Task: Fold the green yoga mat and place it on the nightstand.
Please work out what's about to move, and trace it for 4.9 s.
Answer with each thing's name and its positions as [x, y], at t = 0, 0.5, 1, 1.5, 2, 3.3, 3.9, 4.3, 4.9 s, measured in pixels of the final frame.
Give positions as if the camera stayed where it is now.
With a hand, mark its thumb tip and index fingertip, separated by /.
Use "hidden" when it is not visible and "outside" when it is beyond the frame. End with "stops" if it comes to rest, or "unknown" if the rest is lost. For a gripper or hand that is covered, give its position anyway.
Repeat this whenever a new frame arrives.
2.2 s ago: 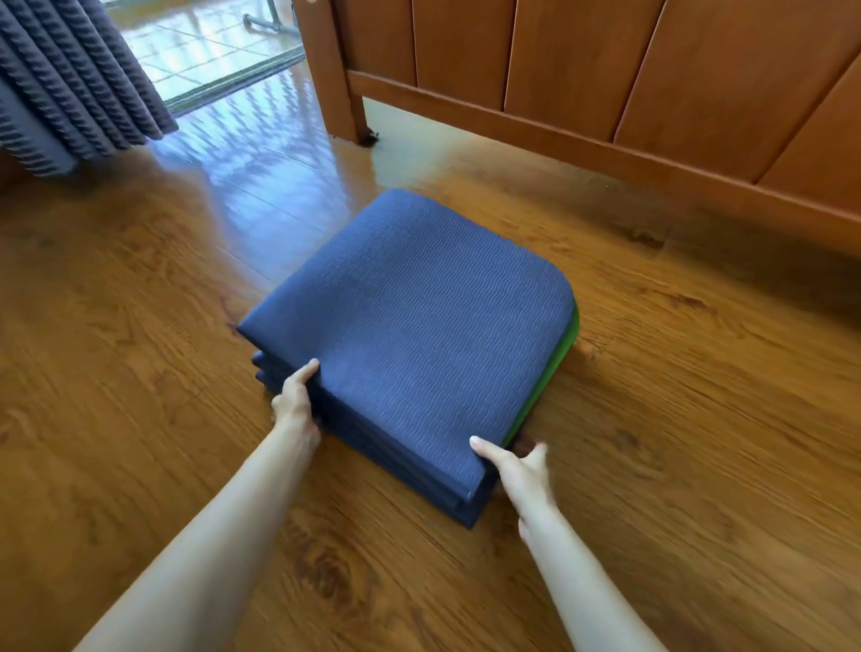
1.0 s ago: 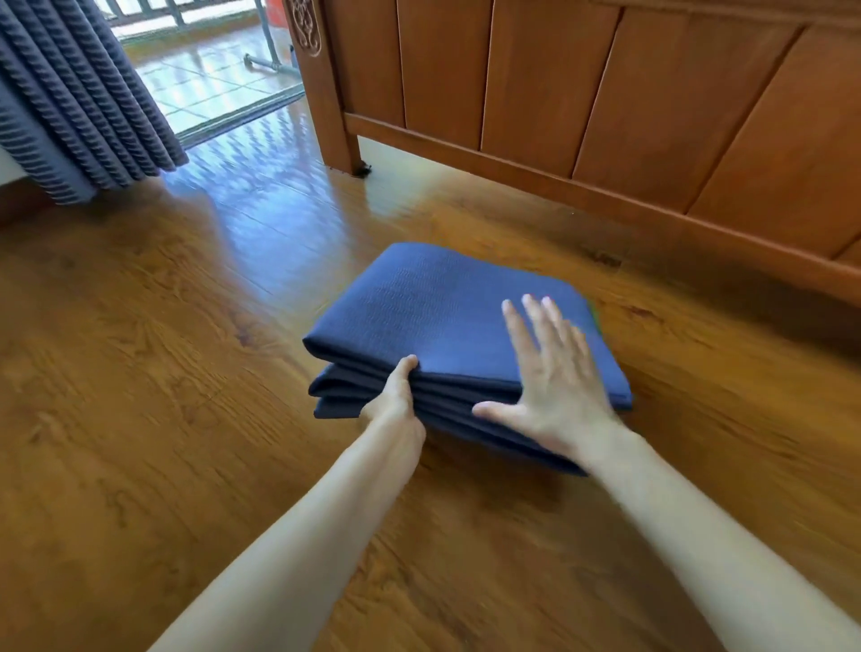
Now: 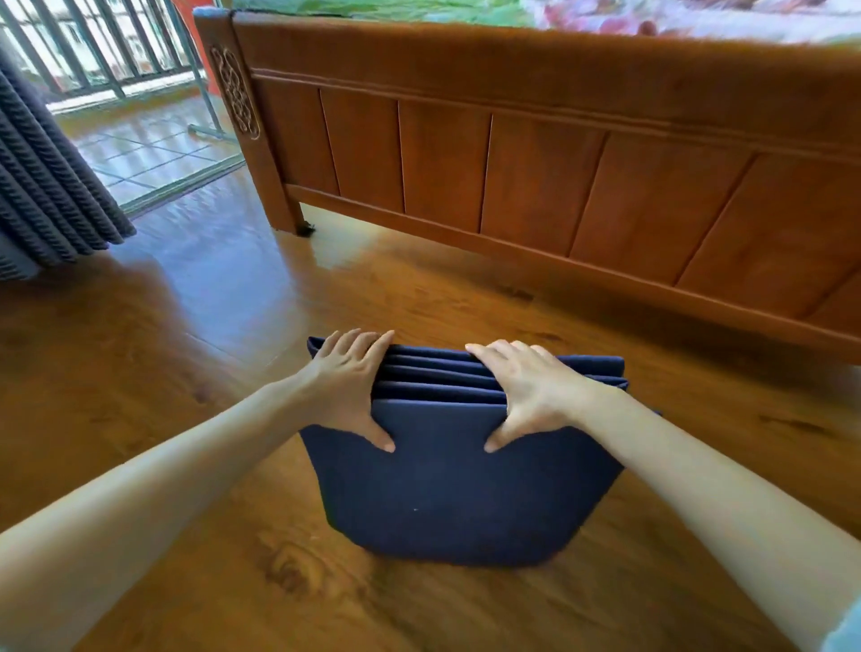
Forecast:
folded blue and green yoga mat: [460, 450] [458, 430] [472, 434] [475, 429] [460, 348] hidden outside outside outside
left hand: [403, 444]/[399, 326] [387, 407]/[389, 349] [412, 416]/[414, 331] [398, 414]/[411, 322] [334, 419]/[347, 315] unknown
right hand: [481, 442]/[463, 339] [487, 407]/[493, 360] [498, 406]/[504, 351] [527, 419]/[513, 341] [559, 433]/[540, 355] unknown

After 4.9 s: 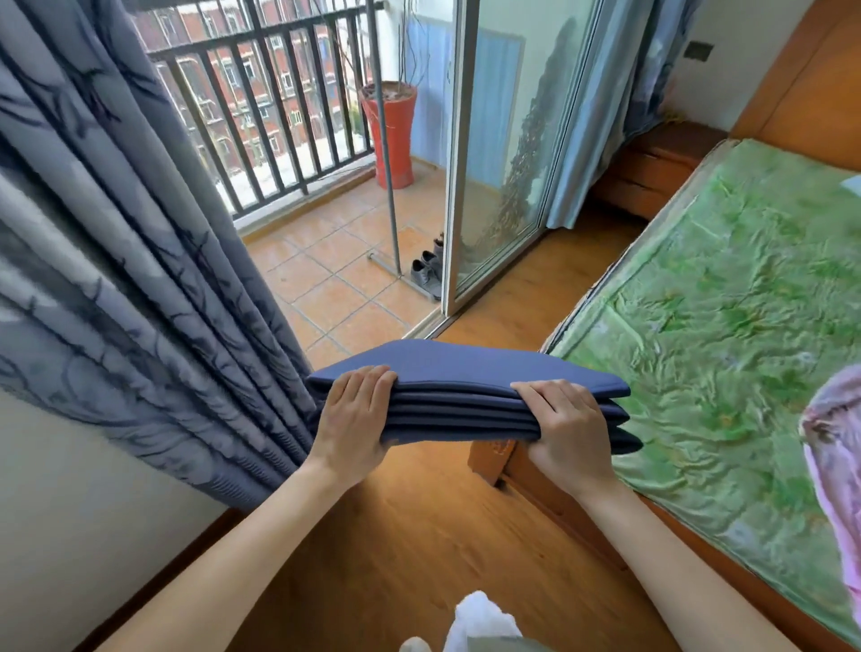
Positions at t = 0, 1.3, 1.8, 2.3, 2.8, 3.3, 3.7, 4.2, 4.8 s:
folded blue and green yoga mat: [464, 390] [537, 182] [558, 149] [618, 117] [650, 96] [675, 67] [704, 64] [740, 57] [741, 57]
left hand: [390, 438]/[390, 380] [485, 187]/[501, 164] [512, 150]/[527, 133] [575, 116]/[588, 107] [608, 98]/[622, 88] [635, 69]/[648, 61] [663, 68]/[679, 57] [696, 66]/[712, 53] [700, 69]/[713, 54]
right hand: [540, 425]/[521, 385] [557, 223]/[568, 192] [574, 183]/[584, 157] [635, 149]/[645, 125] [667, 121]/[675, 101] [690, 91]/[696, 73] [720, 84]/[726, 68] [759, 77]/[763, 60] [757, 72]/[761, 59]

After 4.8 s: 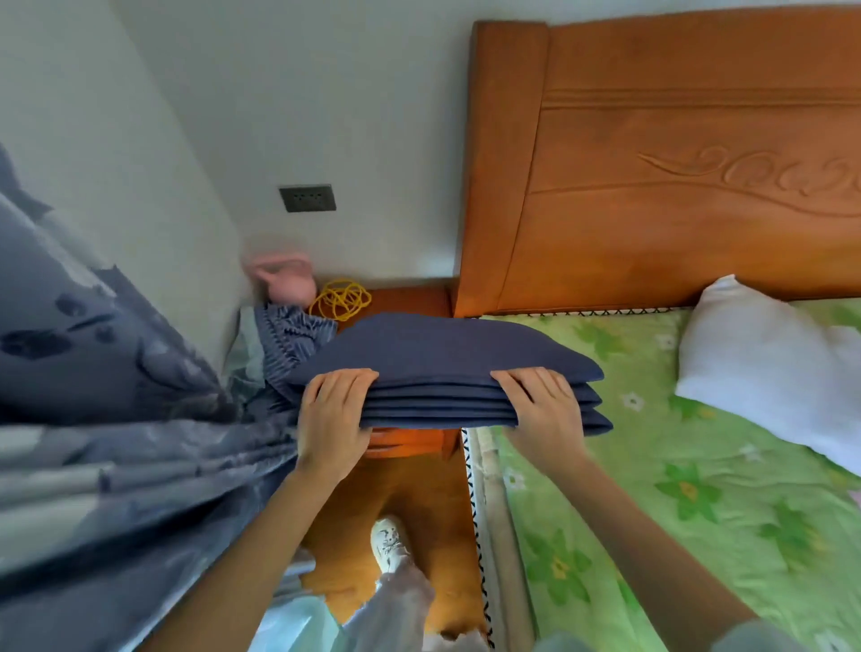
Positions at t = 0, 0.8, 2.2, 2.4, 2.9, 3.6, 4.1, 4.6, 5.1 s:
folded blue and green yoga mat: [444, 366] [379, 288] [378, 314] [379, 324] [385, 358] [385, 352] [385, 366] [386, 361] [383, 330]
left hand: [364, 424]/[370, 380] [323, 338]/[324, 312] [342, 383]/[346, 330] [352, 407]/[356, 347] [362, 446]/[369, 391] [338, 333]/[307, 345] [336, 347]/[329, 368] [337, 351]/[332, 364] [329, 328]/[321, 334]
right hand: [512, 410]/[502, 375] [433, 327]/[421, 301] [421, 380]/[409, 337] [420, 397]/[411, 352] [424, 438]/[404, 386] [432, 355]/[457, 328] [427, 363]/[460, 352] [427, 354]/[444, 358] [426, 325]/[450, 320]

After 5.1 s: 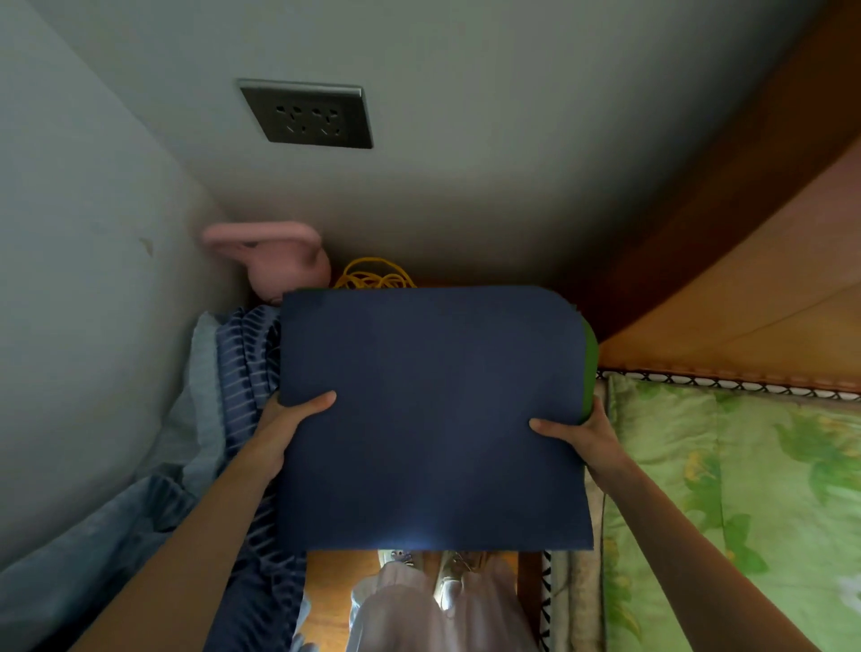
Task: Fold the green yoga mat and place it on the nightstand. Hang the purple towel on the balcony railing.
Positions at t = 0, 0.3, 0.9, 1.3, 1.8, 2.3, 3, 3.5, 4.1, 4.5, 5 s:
left hand: [337, 396]/[326, 383] [346, 376]/[328, 380] [338, 395]/[315, 371] [239, 375]/[247, 354] unknown
right hand: [522, 426]/[560, 390] [517, 407]/[545, 391] [527, 407]/[552, 379] [637, 387]/[620, 355] unknown

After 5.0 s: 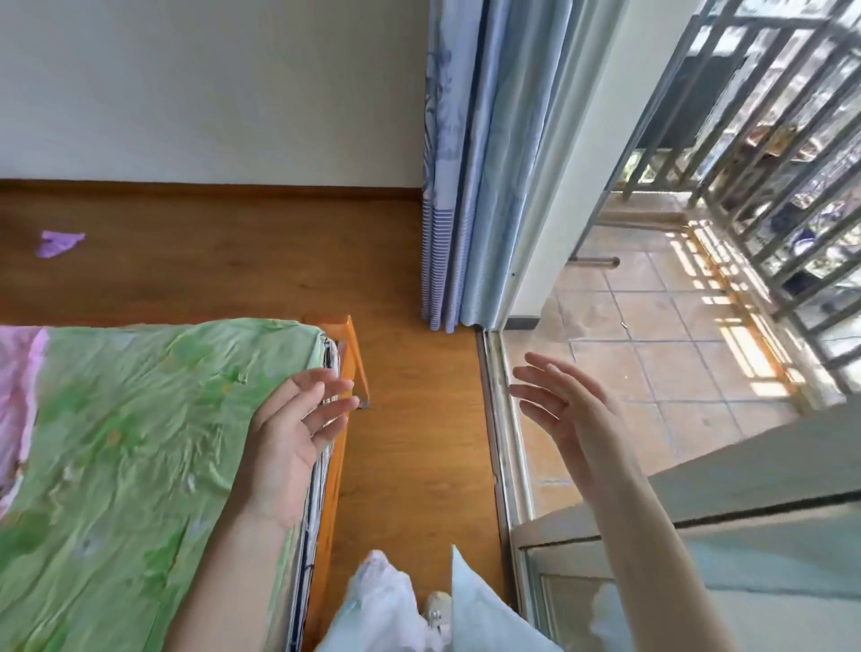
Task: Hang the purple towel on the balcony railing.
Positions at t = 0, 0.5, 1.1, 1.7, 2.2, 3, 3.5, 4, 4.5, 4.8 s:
left hand: [325, 387]/[340, 376] [312, 209]/[321, 197] [285, 128]/[294, 117] [244, 92]/[247, 87] [161, 63]/[165, 58] [30, 25]/[39, 23] outside outside outside outside
right hand: [541, 368]/[523, 357] [465, 201]/[455, 194] [403, 105]/[392, 102] [344, 44]/[333, 43] [256, 44]/[248, 42] [123, 3]/[115, 3] outside outside outside outside

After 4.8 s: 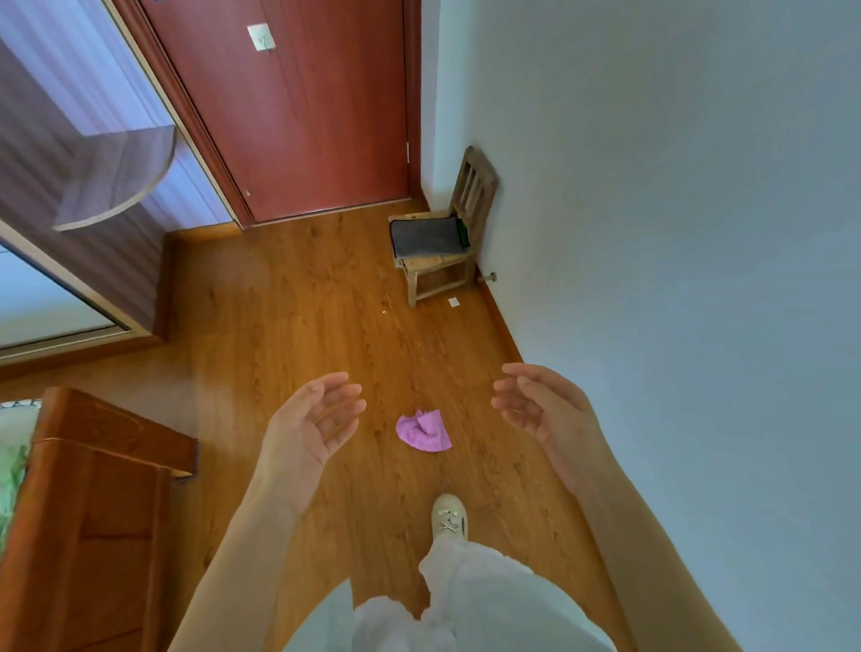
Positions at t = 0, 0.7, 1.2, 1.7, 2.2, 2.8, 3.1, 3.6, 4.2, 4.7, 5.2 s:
small purple towel: [424, 432] [424, 432] [424, 432] [424, 432] [424, 429] [421, 399] [417, 353] [392, 279] [325, 233] [285, 247] [274, 275]
left hand: [323, 385]/[348, 375] [381, 303]/[393, 297] [406, 375]/[409, 372] [412, 420]/[415, 414] [421, 426]/[421, 422] [415, 390]/[414, 388] [414, 346]/[412, 340] [380, 256]/[383, 253] [284, 235]/[308, 244] [254, 242]/[230, 216] [256, 291]/[248, 262]
right hand: [519, 381]/[501, 372] [454, 296]/[444, 290] [442, 378]/[438, 368] [437, 417]/[434, 410] [431, 424]/[431, 418] [425, 392]/[425, 394] [422, 340]/[421, 344] [404, 253]/[393, 259] [339, 185]/[329, 191] [280, 227]/[276, 231] [264, 252]/[248, 244]

